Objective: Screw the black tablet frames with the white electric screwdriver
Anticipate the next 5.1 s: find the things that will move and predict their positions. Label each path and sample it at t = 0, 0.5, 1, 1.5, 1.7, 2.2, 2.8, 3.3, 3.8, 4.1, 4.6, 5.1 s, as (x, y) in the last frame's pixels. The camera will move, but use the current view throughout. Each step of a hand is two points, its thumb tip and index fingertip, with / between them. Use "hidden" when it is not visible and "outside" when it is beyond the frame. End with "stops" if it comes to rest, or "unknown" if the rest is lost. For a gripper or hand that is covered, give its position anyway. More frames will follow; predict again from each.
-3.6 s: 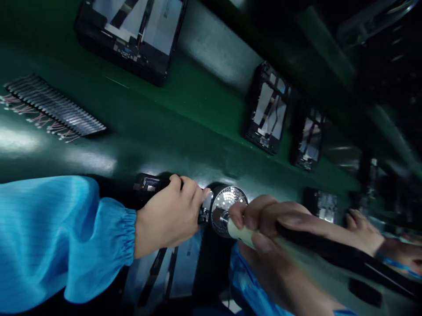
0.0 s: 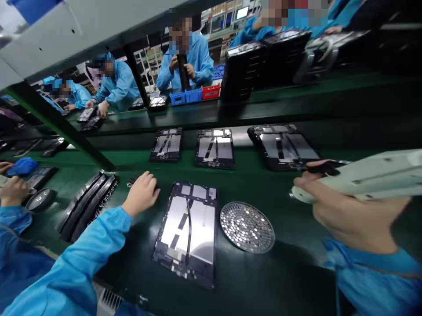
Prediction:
white electric screwdriver: hidden hidden (390, 180) (384, 176) (357, 172) (321, 191) (300, 187) (268, 186) (233, 183) (232, 183) (243, 178) (284, 187)
small black wired component: hidden (159, 179) (210, 189) hidden hidden hidden hidden hidden hidden hidden hidden hidden
left hand: (161, 190)/(160, 188) (164, 178)/(164, 182) (215, 191)/(217, 190) (217, 207)/(220, 192) (216, 214)/(219, 196) (218, 226)/(217, 204) (217, 227)/(219, 210) stops

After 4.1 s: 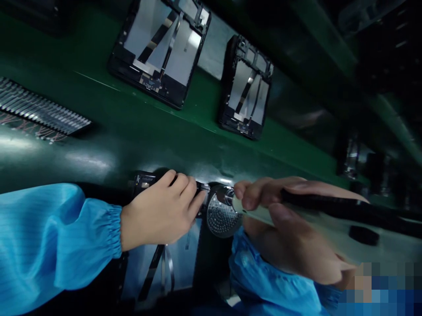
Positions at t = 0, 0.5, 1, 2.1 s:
white electric screwdriver: (340, 233) (396, 244) (390, 243) hidden
black tablet frame: (165, 243) (165, 252) (173, 244) (167, 249)
right hand: (263, 193)/(280, 197) (284, 202)/(323, 191) (282, 201)/(317, 193) (303, 235)/(344, 237)

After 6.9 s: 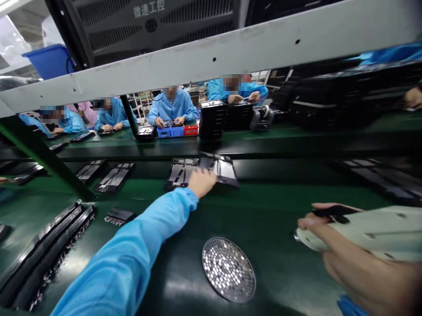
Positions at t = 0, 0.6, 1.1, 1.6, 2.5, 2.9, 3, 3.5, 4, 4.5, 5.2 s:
white electric screwdriver: hidden hidden (324, 211) (333, 231) (258, 231) (273, 238) (277, 242) (309, 243) (300, 214) (307, 216) (254, 222)
black tablet frame: (220, 169) (206, 180) stops
black tablet frame: (115, 177) (113, 177) (124, 165) (162, 284) (170, 314) (170, 314) (170, 314) (170, 314) (170, 314) (170, 314) (173, 300)
left hand: (212, 187)/(209, 178) (122, 190)/(120, 184) (126, 170)/(122, 169) outside (141, 222)/(139, 222) (142, 225)/(140, 226) (141, 225)/(140, 226) (137, 221)/(137, 220) (188, 240)/(191, 236) (201, 266)/(200, 254) (196, 268)/(201, 247)

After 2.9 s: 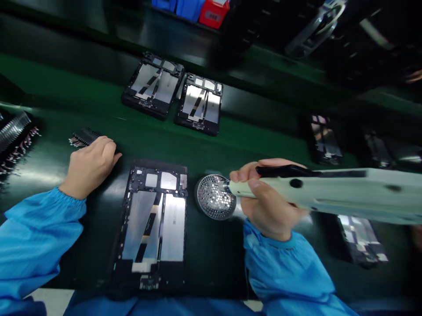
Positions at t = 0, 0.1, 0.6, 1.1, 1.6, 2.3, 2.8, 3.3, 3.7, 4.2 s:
white electric screwdriver: (330, 193) (343, 200) (372, 202) (343, 164) (354, 168) (324, 173) (246, 170) (237, 171) (238, 177) (286, 185)
left hand: (117, 152)/(114, 154) (116, 152)/(114, 153) (110, 147)/(109, 146) (175, 171)/(178, 167) (183, 192)/(182, 182) (178, 192)/(186, 177) (188, 210)/(190, 189) (190, 208)/(193, 189) (188, 206)/(192, 189) (184, 208)/(190, 188)
right hand: (246, 177)/(262, 166) (260, 180)/(281, 170) (275, 176)/(298, 169) (278, 155)/(285, 159) (274, 158)/(289, 162) (245, 168)/(261, 152) (213, 174)/(218, 156) (208, 172)/(213, 156) (206, 176)/(211, 166) (242, 179)/(257, 166)

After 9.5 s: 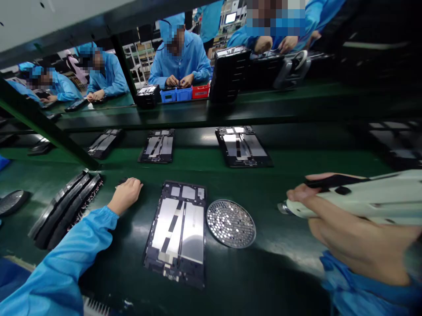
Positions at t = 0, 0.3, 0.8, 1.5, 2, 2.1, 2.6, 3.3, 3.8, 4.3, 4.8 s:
white electric screwdriver: hidden (371, 196) (389, 195) (342, 196) (269, 188) (265, 189) (262, 191) (229, 194) (226, 195) (268, 193) (272, 187)
black tablet frame: (178, 231) (178, 231) (178, 231) (178, 231) (168, 217) (167, 216) (167, 225) (166, 226) (167, 229) (167, 223) (168, 221)
small black wired component: hidden (159, 182) (198, 190) hidden hidden hidden hidden hidden hidden hidden hidden
left hand: (141, 186)/(139, 190) (163, 183)/(164, 184) (203, 192)/(205, 192) (202, 227)/(208, 206) (207, 232)/(209, 209) (208, 233)/(208, 208) (213, 244)/(214, 220) (215, 242)/(214, 218) (217, 241)/(214, 220) (212, 242)/(215, 219) (211, 240)/(215, 219)

